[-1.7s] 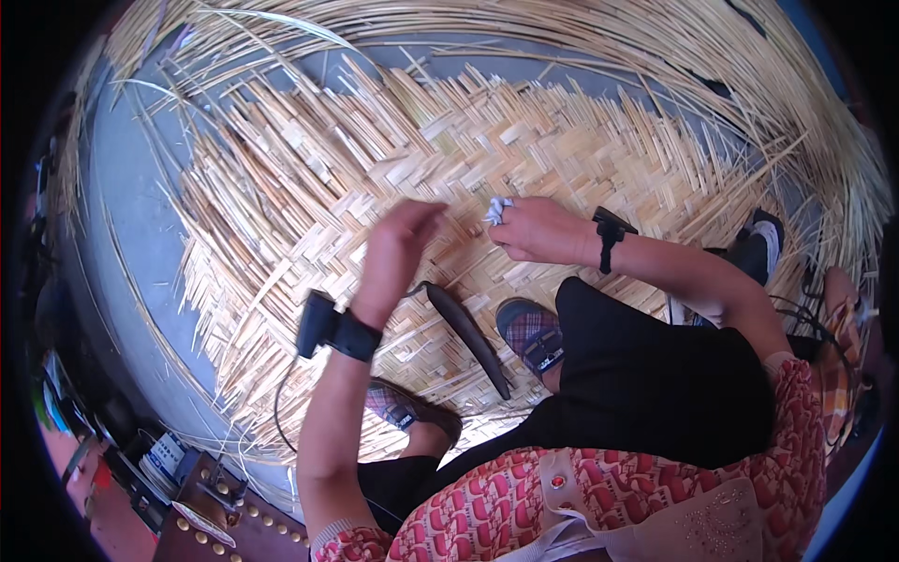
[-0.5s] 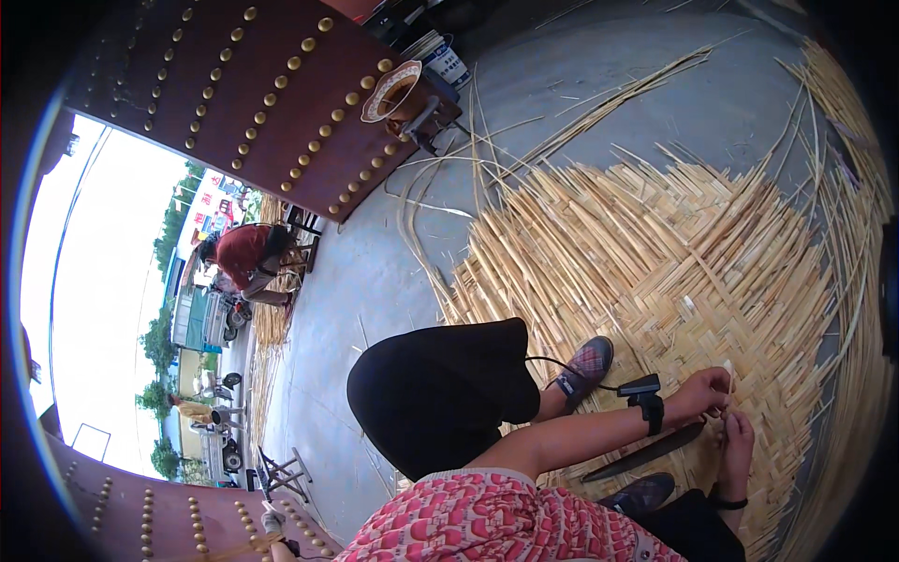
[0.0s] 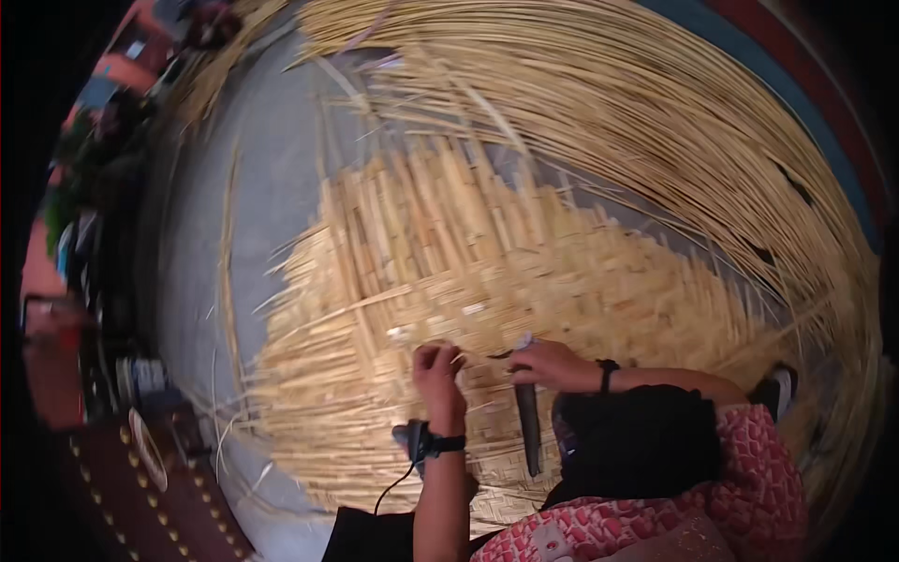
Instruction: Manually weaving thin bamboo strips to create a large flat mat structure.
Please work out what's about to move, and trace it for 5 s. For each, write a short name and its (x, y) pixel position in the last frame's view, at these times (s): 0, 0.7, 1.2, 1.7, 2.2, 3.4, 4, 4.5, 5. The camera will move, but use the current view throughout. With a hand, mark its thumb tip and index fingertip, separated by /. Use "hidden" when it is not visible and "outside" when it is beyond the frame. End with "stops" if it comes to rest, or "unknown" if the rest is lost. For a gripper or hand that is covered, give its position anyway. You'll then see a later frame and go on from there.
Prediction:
dark long-bladed knife: (528, 421) (557, 373) (602, 344) (577, 336) (563, 325) (570, 330) (579, 352) (564, 357) (565, 362)
left hand: (443, 346)/(438, 349) (467, 261)/(460, 250) (511, 251)/(508, 246) (507, 271)/(506, 268) (522, 242)/(523, 250) (522, 236)/(514, 236) (516, 238)/(499, 223) (191, 287)/(205, 257) (332, 347)/(337, 340)
right hand: (513, 379)/(511, 372) (573, 392)/(586, 374) (611, 401)/(608, 361) (584, 384)/(581, 352) (560, 379)/(564, 339) (578, 394)/(578, 350) (591, 400)/(584, 373) (584, 371)/(586, 367) (755, 375)/(744, 330)

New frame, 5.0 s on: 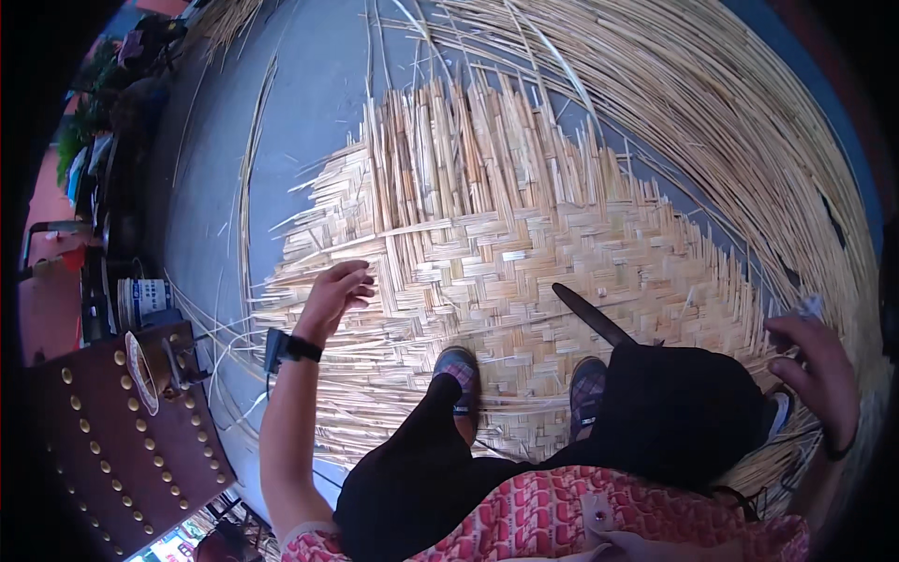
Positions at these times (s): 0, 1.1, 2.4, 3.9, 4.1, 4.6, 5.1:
flat bamboo strip: (407, 229) (355, 281) (337, 292) (315, 235) (357, 294) (378, 142) (375, 171)
left hand: (365, 263)/(370, 258) (398, 199)/(405, 194) (425, 191)/(429, 200) (364, 235)/(361, 233) (406, 202)/(401, 206) (396, 227)/(391, 221) (376, 215)/(373, 207)
right hand: (784, 377)/(784, 330) (458, 233)/(448, 210) (466, 238)/(461, 230) (379, 253)/(374, 249) (410, 225)/(404, 220) (403, 226)/(411, 220) (392, 211)/(399, 210)

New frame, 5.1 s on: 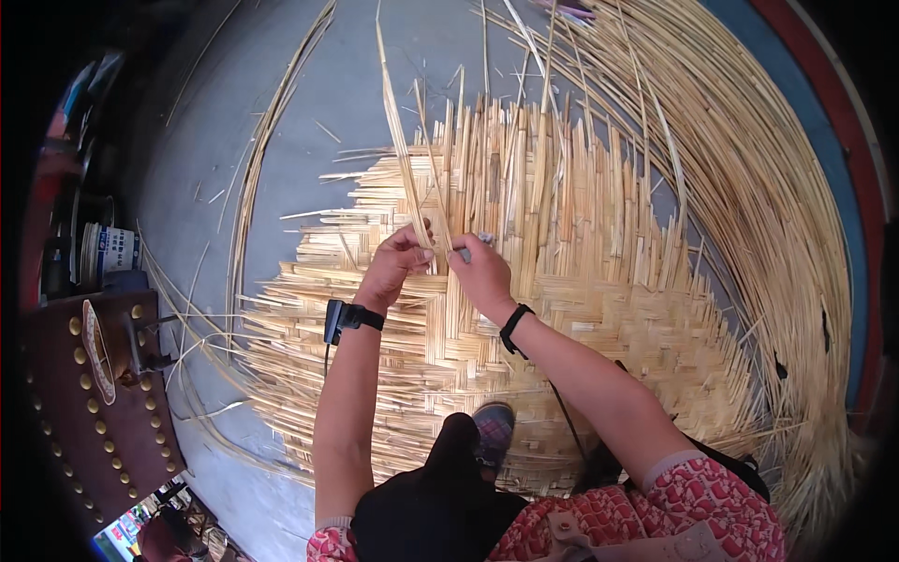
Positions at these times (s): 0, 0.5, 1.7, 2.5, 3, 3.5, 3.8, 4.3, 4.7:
left hand: (432, 252)/(428, 241) (415, 264)/(411, 253) (345, 281)/(298, 260) (433, 488)/(413, 491) (437, 484)/(425, 484) (438, 484)/(427, 485) (438, 481)/(422, 479) stops
right hand: (452, 253)/(457, 252) (451, 278)/(452, 274) (466, 291)/(453, 271) (483, 367)/(475, 346) (463, 360)/(457, 336) (457, 362)/(451, 338) (462, 359)/(452, 337) (471, 362)/(458, 344) (484, 367)/(467, 353)

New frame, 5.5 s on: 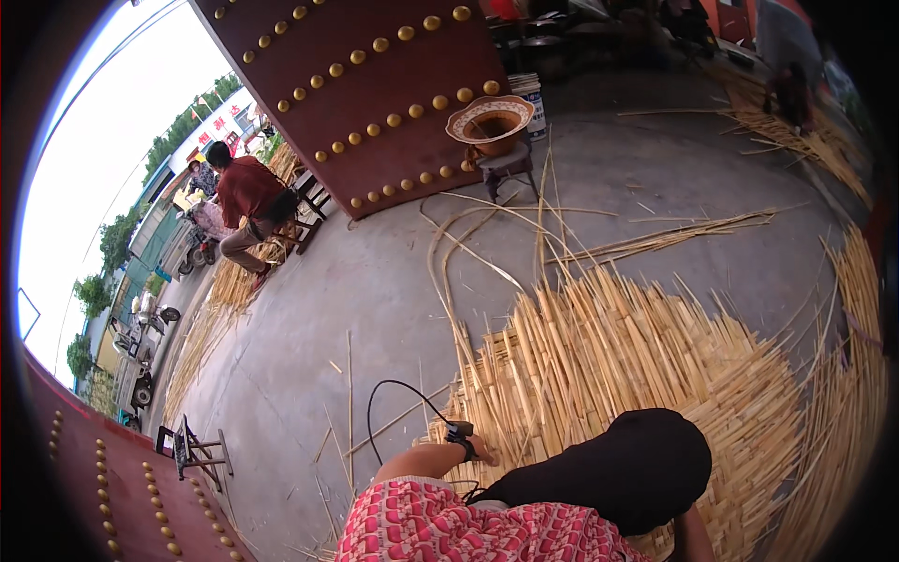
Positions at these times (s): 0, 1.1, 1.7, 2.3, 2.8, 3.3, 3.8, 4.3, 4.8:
long pale bamboo strip: hidden (649, 496) (661, 481) (677, 489) (686, 464) (691, 416) (701, 390) (696, 387) (780, 468)
left hand: (496, 468)/(472, 457) (504, 443)/(493, 436) (585, 466)/(574, 477) (685, 445)/(675, 456) (691, 412)/(689, 411) (703, 429)/(703, 422) (712, 406)/(713, 396) (714, 355)/(721, 339) (756, 429)/(760, 420)
right hand: (659, 446)/(665, 431) (593, 535)/(605, 516) (686, 517)/(686, 518) (690, 517)/(692, 516) (700, 501)/(706, 498) (694, 472)/(693, 473) (690, 475)/(697, 478) (672, 488)/(663, 492) (709, 529)/(713, 519)

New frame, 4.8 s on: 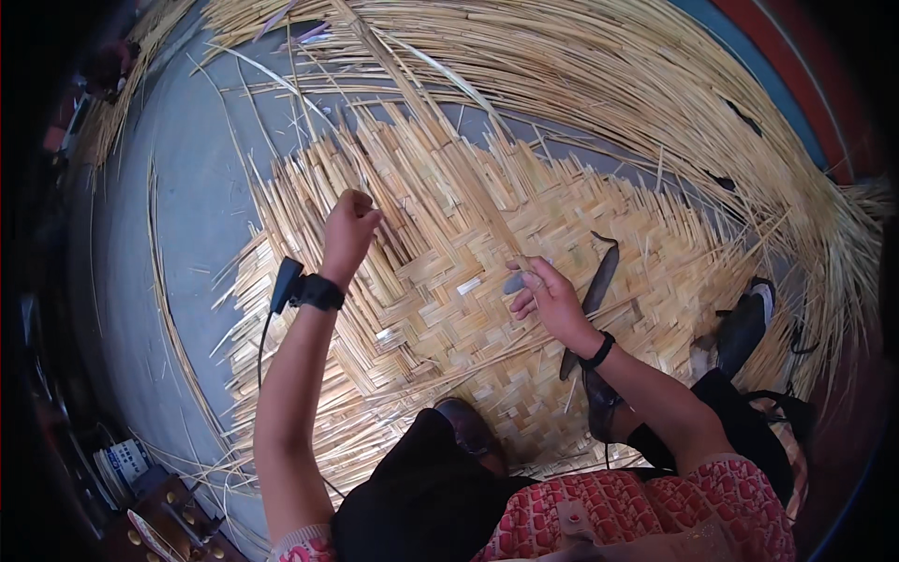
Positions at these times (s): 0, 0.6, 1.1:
long pale bamboo strip: (442, 140) (470, 152) (511, 128)
left hand: (374, 211)/(363, 203) (400, 191)/(393, 195) (407, 192)/(399, 178)
right hand: (527, 276)/(510, 267) (545, 287)/(531, 275) (551, 255)/(537, 244)

